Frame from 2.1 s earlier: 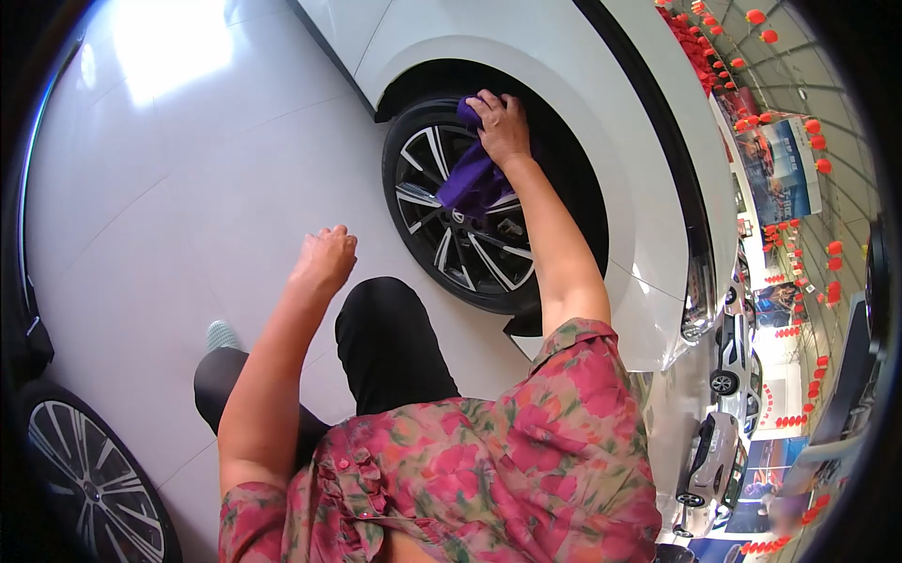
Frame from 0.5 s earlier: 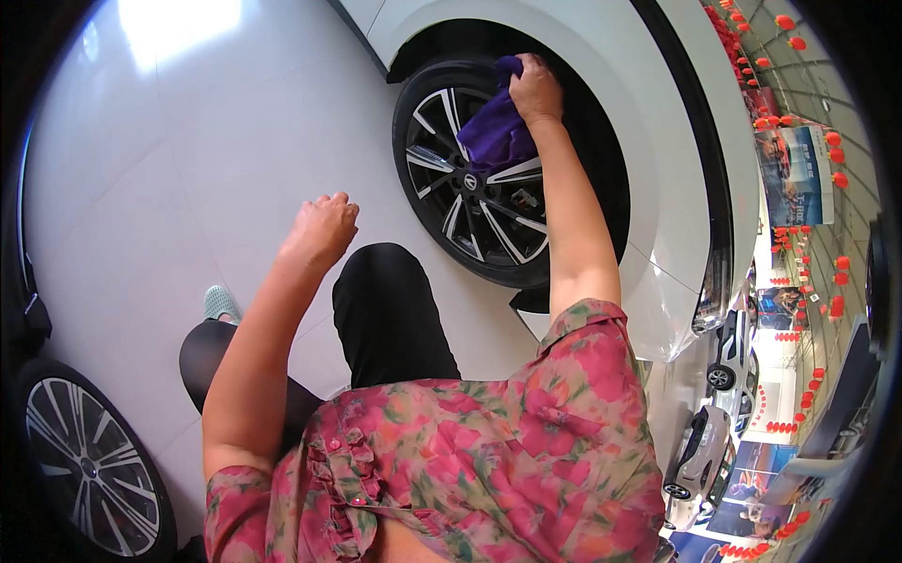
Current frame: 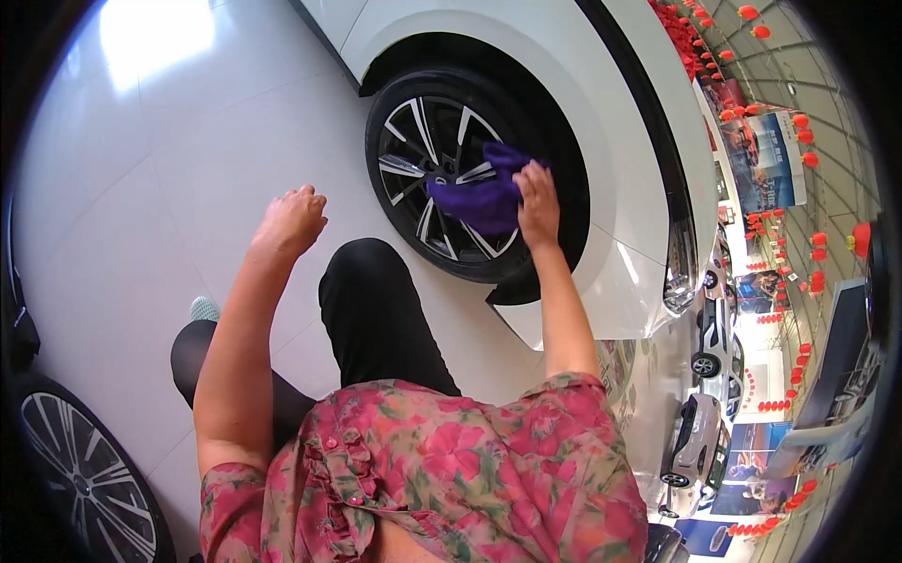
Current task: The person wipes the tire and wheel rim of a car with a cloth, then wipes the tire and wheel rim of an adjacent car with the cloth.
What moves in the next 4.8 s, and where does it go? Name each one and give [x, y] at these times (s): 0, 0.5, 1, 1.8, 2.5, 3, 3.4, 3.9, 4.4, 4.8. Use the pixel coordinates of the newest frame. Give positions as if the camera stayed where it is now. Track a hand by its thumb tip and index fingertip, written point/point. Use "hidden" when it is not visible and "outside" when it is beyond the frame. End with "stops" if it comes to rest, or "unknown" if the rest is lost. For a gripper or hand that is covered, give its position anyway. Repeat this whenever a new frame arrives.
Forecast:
purple cloth: [489, 193] [494, 274] [487, 237] [461, 249] [457, 246] [460, 234] [447, 235] [409, 242] [355, 157] [368, 153]
left hand: [320, 219]/[314, 210] [314, 222]/[309, 213] [320, 219]/[313, 210] [313, 218]/[307, 211] [317, 220]/[311, 213] [318, 218]/[312, 209] [320, 218]/[313, 208] [385, 247]/[387, 199] [356, 173]/[343, 140] [362, 162]/[353, 157]
right hand: [523, 192]/[517, 177] [523, 244]/[518, 231] [514, 240]/[505, 223] [483, 244]/[478, 229] [473, 235]/[470, 230] [479, 212]/[477, 201] [463, 218]/[460, 212] [414, 229]/[429, 201] [352, 169]/[397, 107] [367, 199]/[397, 138]

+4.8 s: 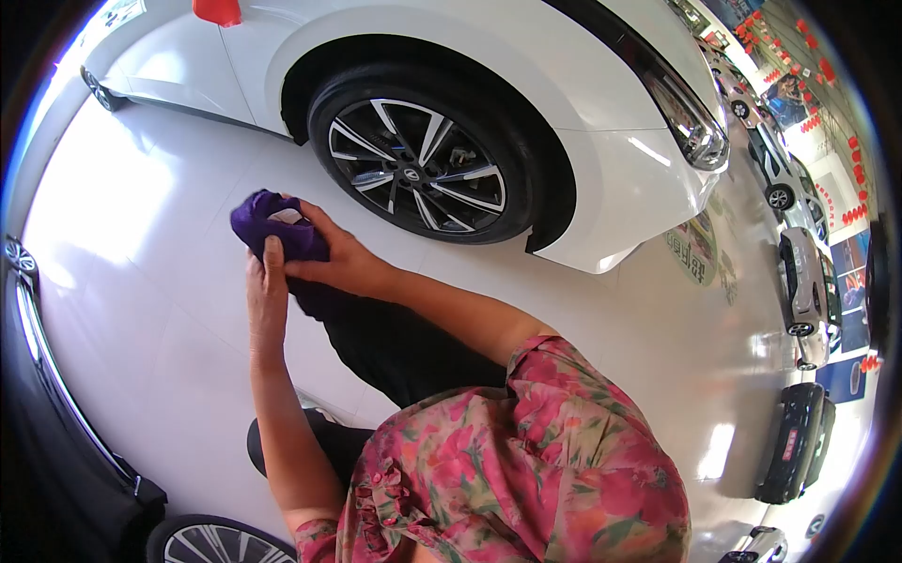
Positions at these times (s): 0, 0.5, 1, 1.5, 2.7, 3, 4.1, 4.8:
purple cloth: [275, 229] [464, 220] [462, 196] [446, 218] [436, 200] [436, 200] [439, 181] [409, 121]
left hand: [274, 241]/[280, 232] [314, 259]/[314, 249] [309, 260]/[307, 250] [319, 271]/[315, 262] [311, 275]/[306, 263] [309, 275]/[303, 266] [305, 279]/[298, 274] [296, 281]/[288, 278]
right hand: [290, 272]/[288, 200] [474, 200]/[469, 202] [455, 192]/[479, 194] [437, 212]/[465, 165] [433, 195]/[464, 157] [434, 196]/[461, 161] [437, 194]/[432, 176] [430, 144]/[403, 115]

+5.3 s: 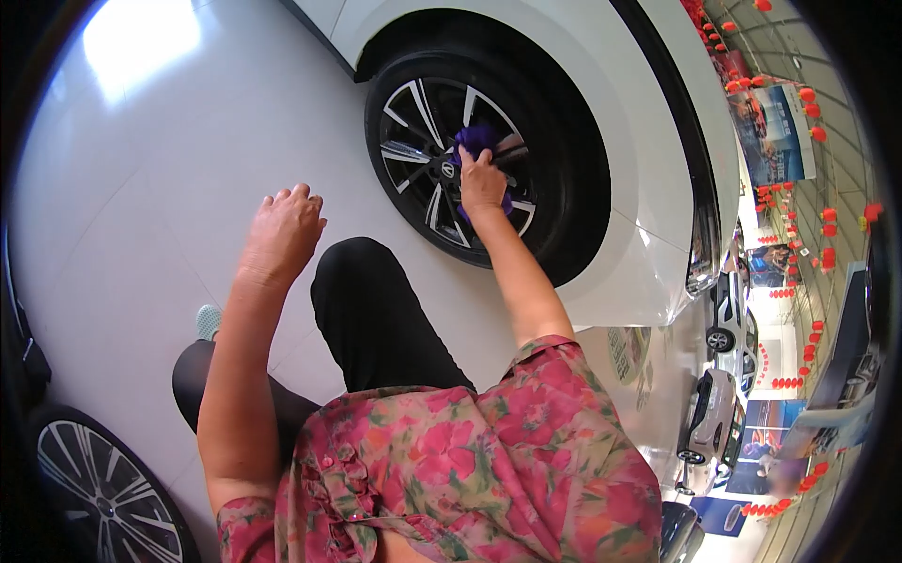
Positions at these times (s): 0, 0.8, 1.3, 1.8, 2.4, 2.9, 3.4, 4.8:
purple cloth: [475, 152] [537, 122] [507, 194] [496, 231] [492, 237] [479, 220] [454, 254] [459, 228]
left hand: [319, 220]/[309, 210] [313, 226]/[303, 214] [313, 228]/[304, 220] [313, 234]/[304, 219] [313, 230]/[303, 218] [311, 233]/[302, 219] [308, 235]/[299, 218] [315, 234]/[308, 217]
right hand: [473, 165]/[466, 148] [529, 149]/[548, 112] [503, 216]/[506, 185] [494, 244]/[504, 216] [489, 243]/[499, 223] [482, 228]/[483, 205] [451, 242]/[455, 225] [459, 231]/[465, 215]

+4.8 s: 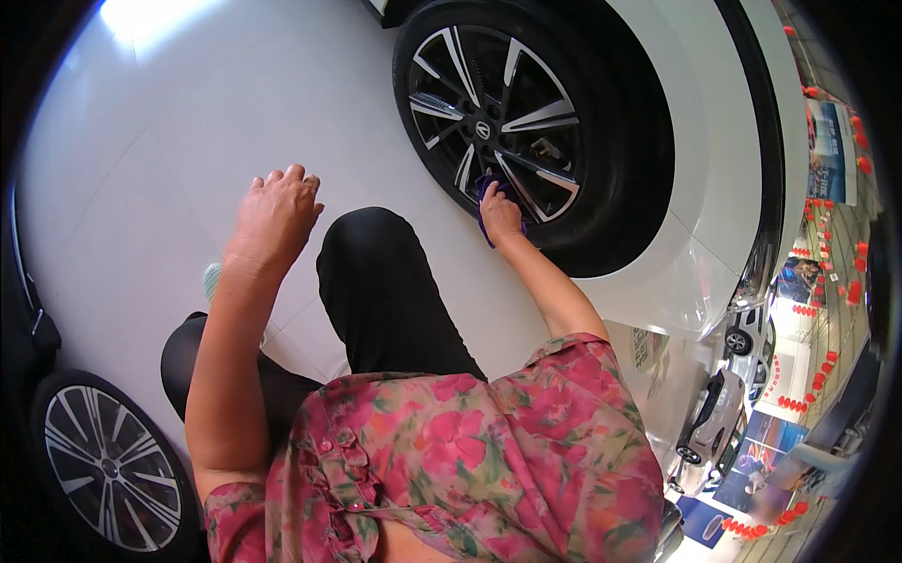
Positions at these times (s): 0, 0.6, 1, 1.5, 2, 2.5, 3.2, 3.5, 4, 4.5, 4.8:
purple cloth: [490, 196] [449, 176] [478, 131] [467, 171] [485, 106] [479, 116] [479, 155] [482, 115] [481, 221] [425, 130] [179, 117]
left hand: [313, 207]/[307, 186] [315, 203]/[306, 190] [304, 201]/[294, 188] [302, 206]/[293, 190] [302, 206]/[295, 190] [300, 200]/[294, 189] [286, 207]/[283, 195] [289, 202]/[285, 190] [285, 209]/[278, 196] [322, 208]/[293, 188] [208, 140]/[251, 113]
right hand: [490, 198]/[499, 181] [462, 151]/[471, 153] [481, 149]/[478, 129] [469, 180]/[467, 165] [488, 126]/[495, 98] [489, 133]/[484, 114] [479, 143]/[487, 125] [484, 128]/[485, 108] [479, 218]/[483, 206] [425, 149]/[436, 116] [239, 187]/[205, 149]

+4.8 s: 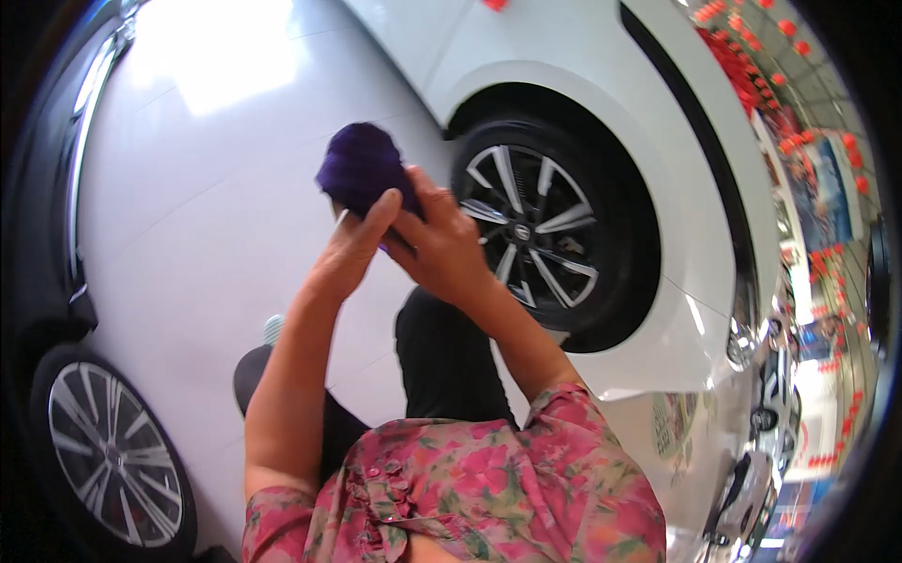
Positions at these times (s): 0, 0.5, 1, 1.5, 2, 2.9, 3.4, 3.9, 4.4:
purple cloth: [366, 172] [352, 180] [348, 180] [365, 180] [395, 193] [420, 272] [424, 230] [481, 212] [520, 189]
left hand: [398, 192]/[400, 187] [358, 173]/[383, 165] [361, 180]/[384, 165] [387, 192]/[402, 174] [410, 213]/[422, 202] [424, 238]/[431, 209] [412, 216]/[419, 200] [419, 176]/[444, 175] [502, 189]/[492, 189]
right hand: [397, 228]/[391, 197] outside outside outside [345, 552]/[322, 554] [438, 261]/[452, 213] [446, 272]/[459, 193] [534, 227]/[530, 188] [561, 193]/[556, 177]

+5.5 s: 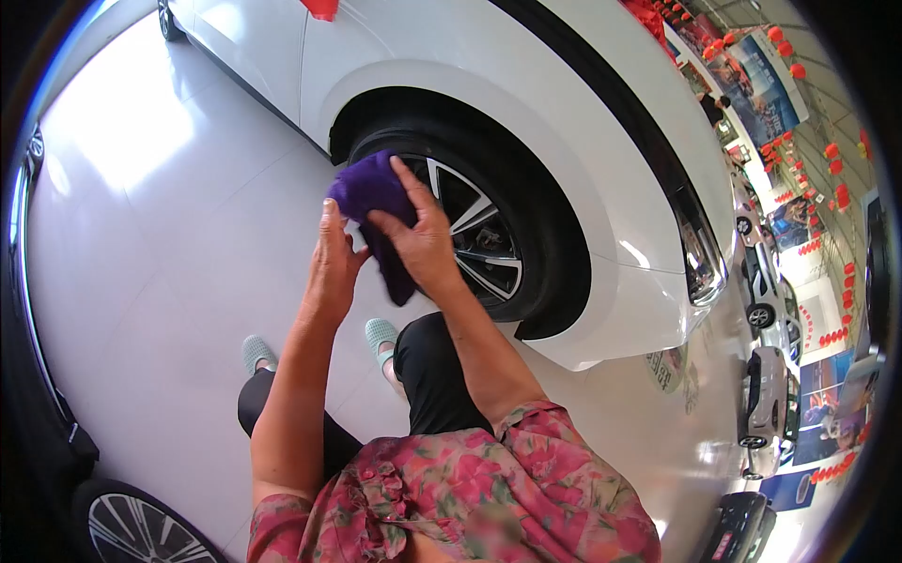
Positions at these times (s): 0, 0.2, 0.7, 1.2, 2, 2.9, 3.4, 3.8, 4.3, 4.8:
purple cloth: [375, 204] [452, 157] [442, 148] [391, 126] [522, 207] [379, 145] [492, 215] [532, 263] [456, 185] [387, 158]
left hand: [329, 209]/[347, 196] [347, 224]/[362, 214] [379, 241]/[396, 235] [373, 231]/[388, 224] [376, 235]/[389, 228] [355, 228]/[368, 221] [347, 230]/[362, 221] [345, 233]/[360, 223] [377, 240]/[391, 231] [362, 228]/[376, 221]
right hand: [372, 216]/[395, 158] [452, 176]/[461, 135] [445, 148]/[432, 106] [398, 135]/[386, 104] [519, 208]/[535, 172] [371, 150]/[360, 138] [509, 222]/[488, 201] [538, 265]/[536, 236] [457, 186]/[441, 164] [376, 158]/[363, 144]

